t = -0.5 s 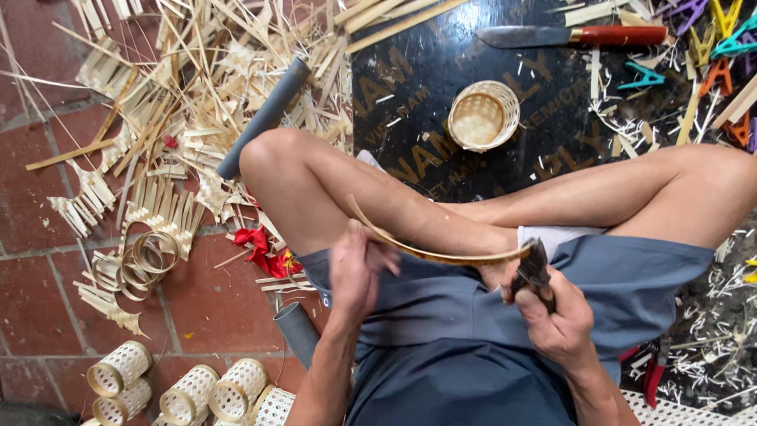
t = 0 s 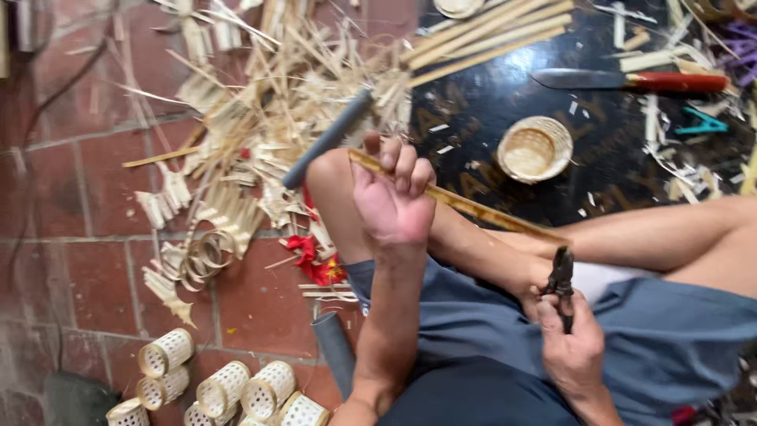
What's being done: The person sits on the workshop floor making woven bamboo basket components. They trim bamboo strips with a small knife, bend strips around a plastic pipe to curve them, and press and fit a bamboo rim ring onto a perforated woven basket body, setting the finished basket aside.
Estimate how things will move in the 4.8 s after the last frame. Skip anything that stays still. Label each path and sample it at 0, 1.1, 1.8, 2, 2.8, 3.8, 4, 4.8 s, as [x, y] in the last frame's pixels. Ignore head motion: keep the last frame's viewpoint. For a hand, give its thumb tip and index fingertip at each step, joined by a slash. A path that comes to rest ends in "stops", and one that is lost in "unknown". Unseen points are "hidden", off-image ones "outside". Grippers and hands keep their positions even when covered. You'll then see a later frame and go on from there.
thin curved bamboo strip: [455, 202] [471, 240] [452, 250] [453, 251] [406, 204] [587, 264] [687, 310] [695, 284]
dark metal pliers: [561, 284] [571, 270] [540, 289] [541, 285] outside outside hidden hidden
left hand: [350, 148]/[372, 137] [540, 237]/[539, 227] [505, 269]/[507, 260] [509, 266]/[508, 258] [328, 204]/[362, 211] [483, 158]/[501, 158] [539, 140]/[541, 120] [498, 164]/[493, 165]
right hand: [549, 302]/[551, 294] [560, 292]/[581, 290] [535, 315]/[543, 312] [532, 308]/[547, 306] outside [738, 269]/[720, 260] outside outside

